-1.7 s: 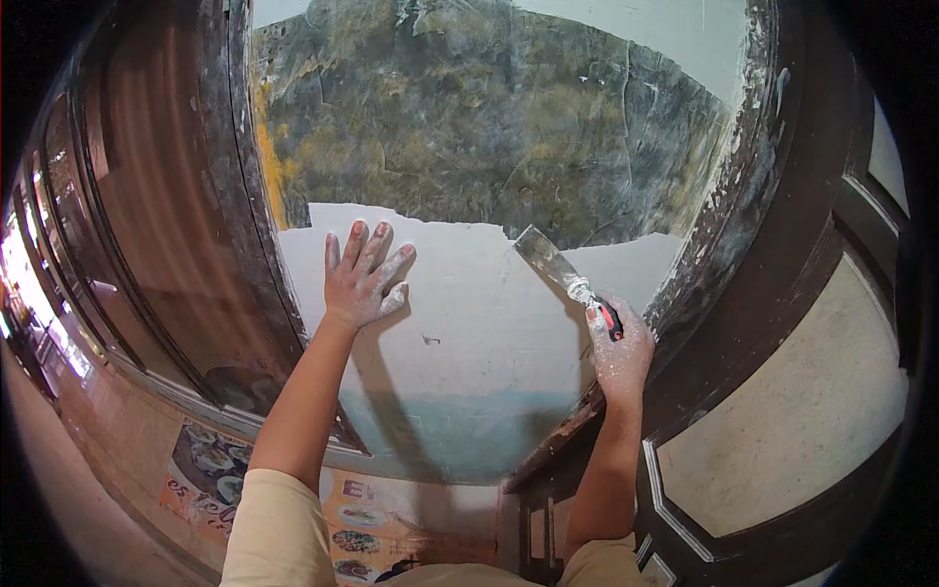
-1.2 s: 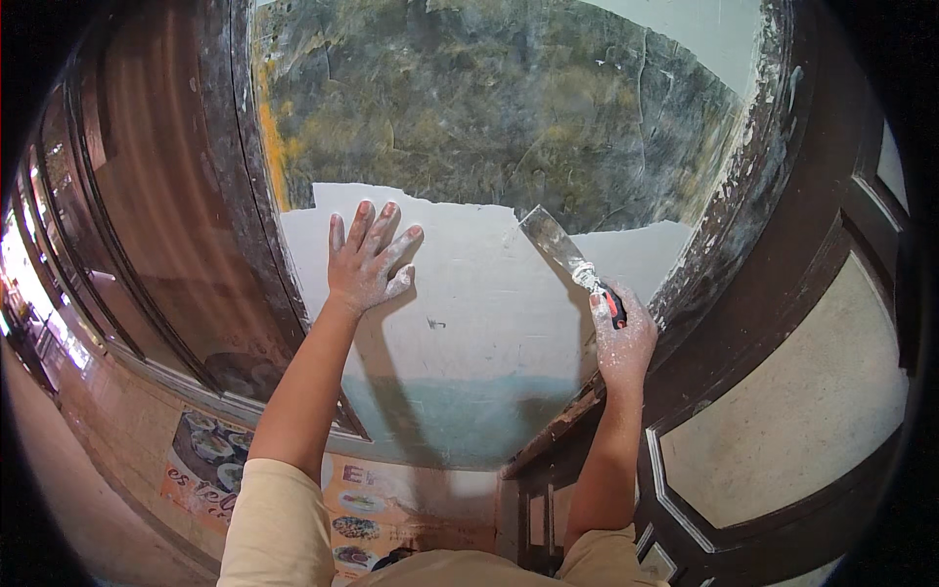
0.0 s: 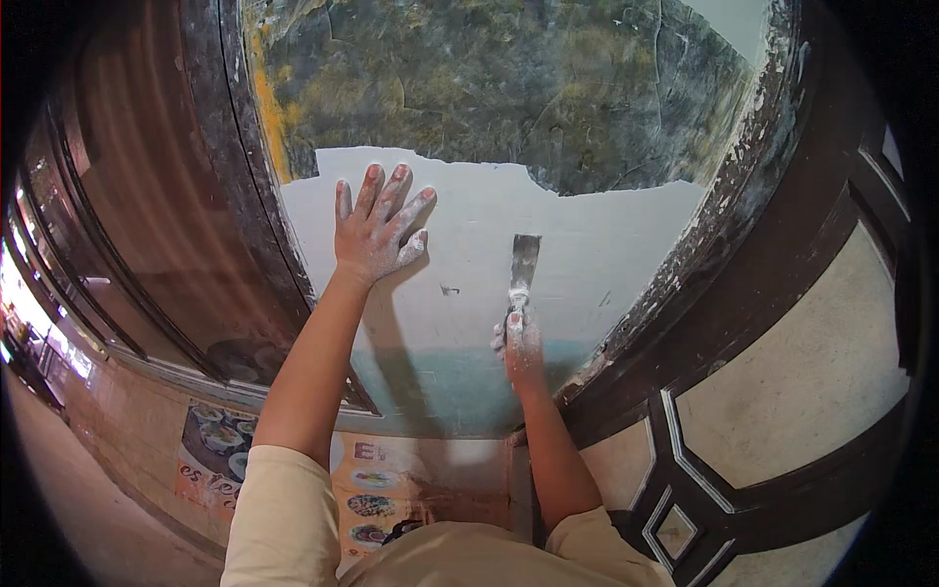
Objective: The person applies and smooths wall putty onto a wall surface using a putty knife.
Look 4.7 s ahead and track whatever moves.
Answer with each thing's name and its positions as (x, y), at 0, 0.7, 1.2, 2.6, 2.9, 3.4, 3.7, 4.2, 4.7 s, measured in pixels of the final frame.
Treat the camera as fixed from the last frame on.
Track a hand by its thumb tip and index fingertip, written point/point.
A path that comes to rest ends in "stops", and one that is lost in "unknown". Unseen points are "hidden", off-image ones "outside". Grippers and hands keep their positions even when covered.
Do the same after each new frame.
putty knife with black and red handle: (519, 285) (538, 254) (538, 261) (532, 258) (532, 256) (531, 253) (533, 251) (536, 263) (549, 215)
right hand: (514, 312)/(512, 312) (533, 295)/(531, 288) (536, 302)/(536, 292) (526, 297)/(524, 291) (526, 296)/(524, 291) (526, 295)/(527, 289) (530, 294)/(528, 290) (531, 303)/(529, 297) (545, 263)/(540, 264)

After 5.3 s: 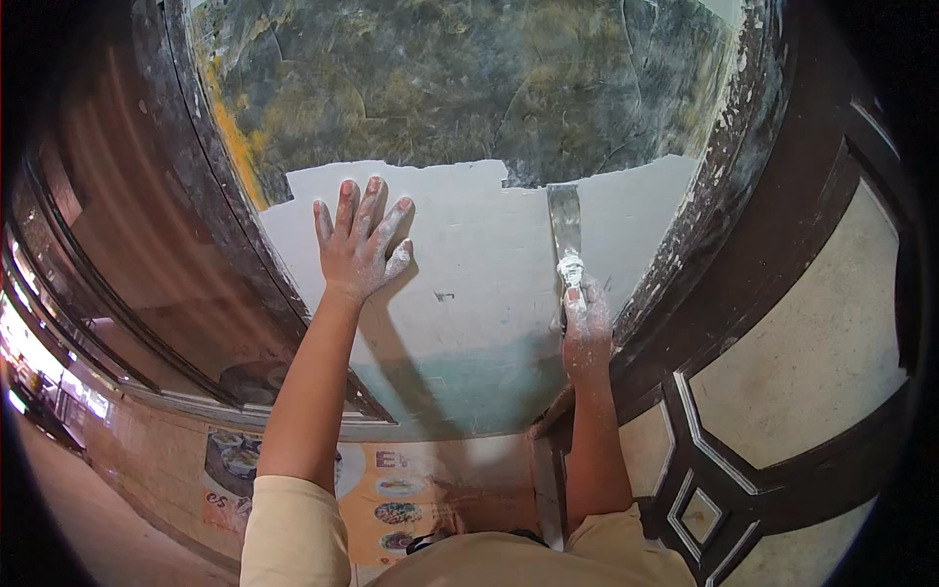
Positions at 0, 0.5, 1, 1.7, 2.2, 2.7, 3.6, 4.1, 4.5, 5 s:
putty knife with black and red handle: (568, 252) (560, 225) (531, 235) (525, 234) (523, 240) (522, 269) (516, 266) (499, 272) (515, 301) (540, 316)
right hand: (571, 288)/(565, 280) (564, 268)/(558, 264) (533, 280)/(530, 273) (523, 279)/(520, 275) (519, 280)/(517, 277) (515, 294)/(509, 296) (504, 302)/(497, 308) (500, 313)/(501, 311) (513, 330)/(512, 334) (538, 338)/(535, 343)

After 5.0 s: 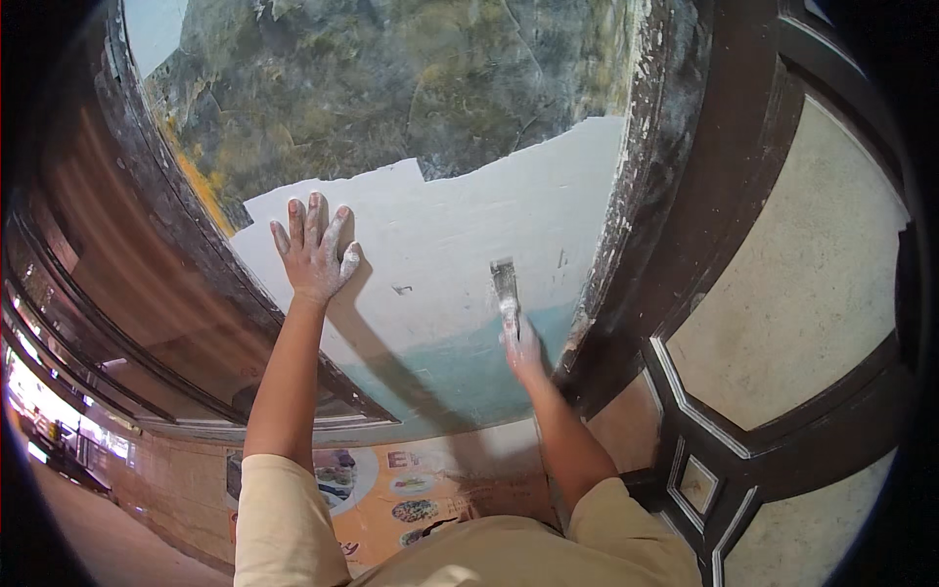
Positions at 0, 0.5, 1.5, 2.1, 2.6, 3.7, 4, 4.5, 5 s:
putty knife with black and red handle: (508, 299) (528, 323) (562, 234) (573, 207) (574, 184) (585, 196) (591, 191) (597, 195) (599, 186)
left hand: (350, 245)/(340, 208) (346, 244)/(339, 206) (400, 241)/(390, 201) (398, 239)/(385, 197) (402, 239)/(392, 198) stops
right hand: (507, 321)/(508, 326) (527, 337)/(526, 342) (560, 266)/(562, 272) (565, 246)/(568, 249) (568, 235)/(568, 232) (595, 231)/(594, 233) (605, 225)/(610, 227) (612, 231)/(614, 224) (615, 221)/(615, 215)

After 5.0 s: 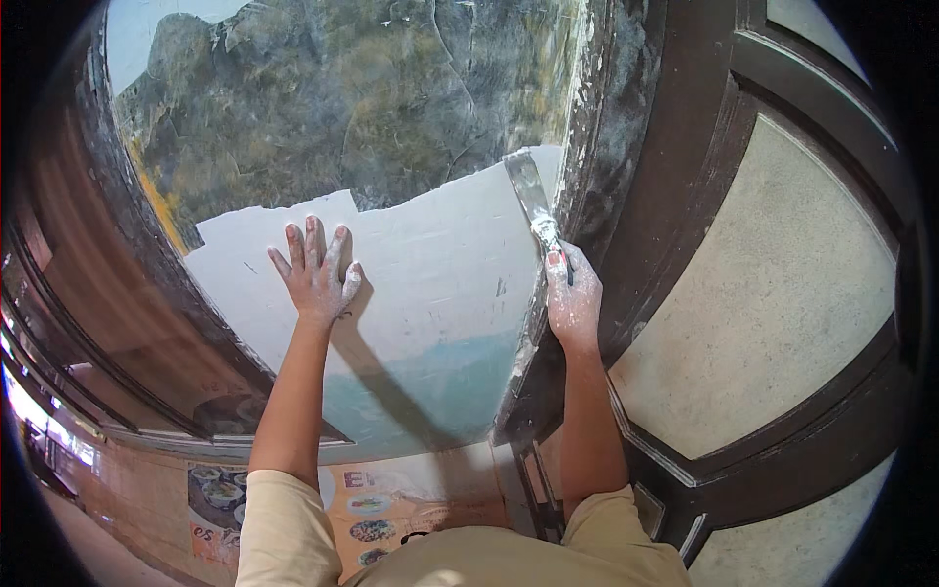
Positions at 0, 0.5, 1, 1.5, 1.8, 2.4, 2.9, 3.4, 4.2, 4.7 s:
putty knife with black and red handle: (538, 217) (540, 188) (547, 220) (542, 248) (544, 233) (529, 252) (535, 226) (518, 267) (457, 365) (334, 366)
left hand: (352, 265)/(340, 227) (349, 265)/(338, 227) (350, 265)/(340, 228) (351, 265)/(341, 226) (351, 265)/(342, 227) (347, 266)/(338, 227) (350, 268)/(338, 228) (347, 266)/(337, 229) (411, 357)/(399, 324) (343, 392)/(336, 391)
right hand: (552, 253)/(556, 246) (556, 231)/(557, 228) (547, 251)/(538, 264) (541, 276)/(536, 288) (539, 269)/(532, 285) (522, 279)/(517, 290) (526, 270)/(523, 279) (504, 302)/(509, 297) (454, 404)/(467, 394) (419, 398)/(420, 377)

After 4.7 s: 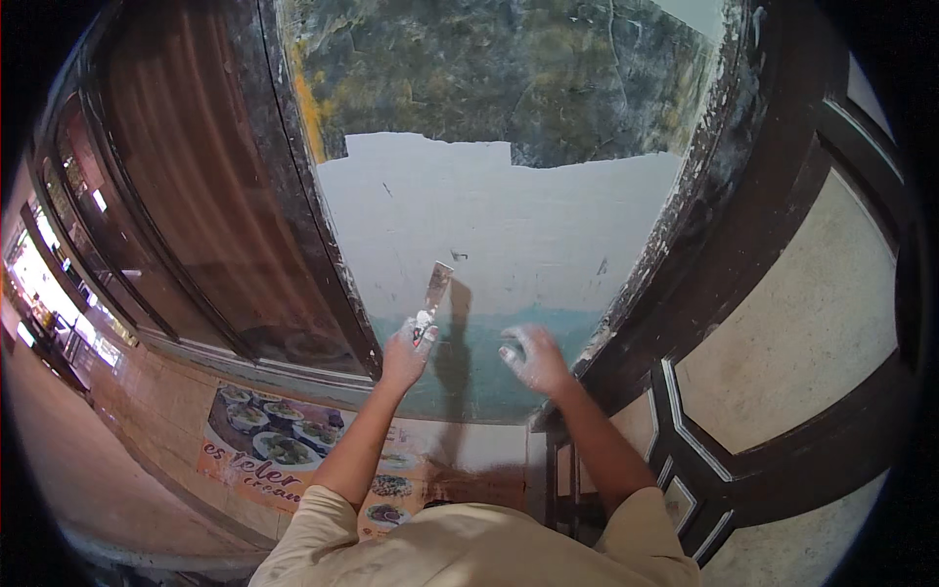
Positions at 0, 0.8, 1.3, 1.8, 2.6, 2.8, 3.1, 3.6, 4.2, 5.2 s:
putty knife with black and red handle: (430, 305) (426, 253) (442, 283) (465, 307) (428, 237) (416, 254) (412, 263) (403, 269) (402, 287) (415, 257)
left hand: (433, 332)/(424, 330) (429, 273)/(430, 276) (445, 298)/(444, 297) (468, 312)/(467, 312) (425, 259)/(434, 267) (415, 275)/(423, 280) (411, 284)/(419, 293) (404, 287)/(413, 291) (402, 304)/(411, 310) (411, 273)/(417, 277)
right hand: (505, 351)/(510, 333) (542, 184)/(544, 146) stops

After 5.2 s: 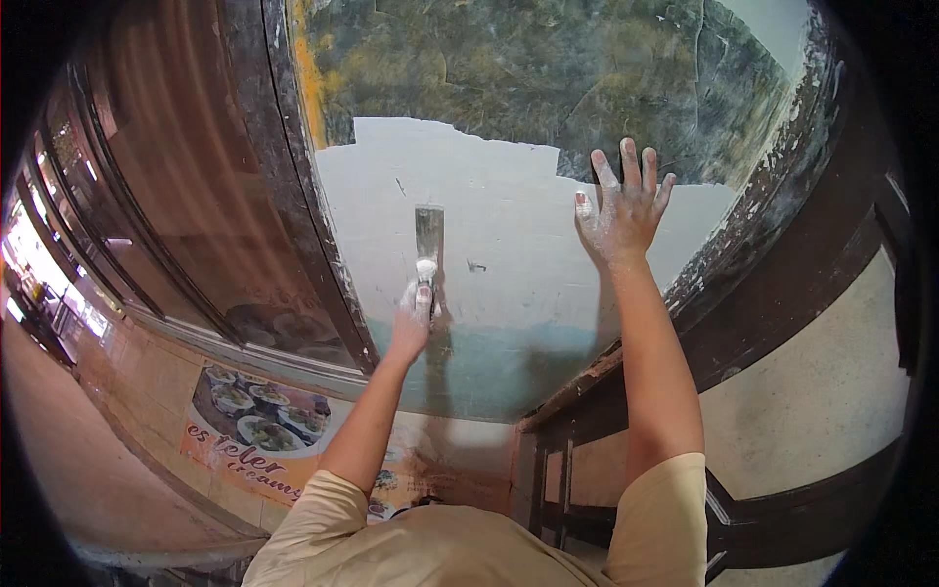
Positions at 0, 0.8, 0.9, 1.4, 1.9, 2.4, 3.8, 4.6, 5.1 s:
putty knife with black and red handle: (427, 260) (434, 202) (436, 188) (458, 215) (467, 232) (466, 306) (432, 228) (434, 302) (420, 271)
left hand: (422, 279)/(427, 281) (425, 241)/(430, 257) (429, 232)/(433, 249) (450, 252)/(449, 266) (459, 266)/(456, 279) (457, 328)/(457, 337) (426, 269)/(433, 281) (428, 321)/(428, 321) (417, 302)/(419, 305)

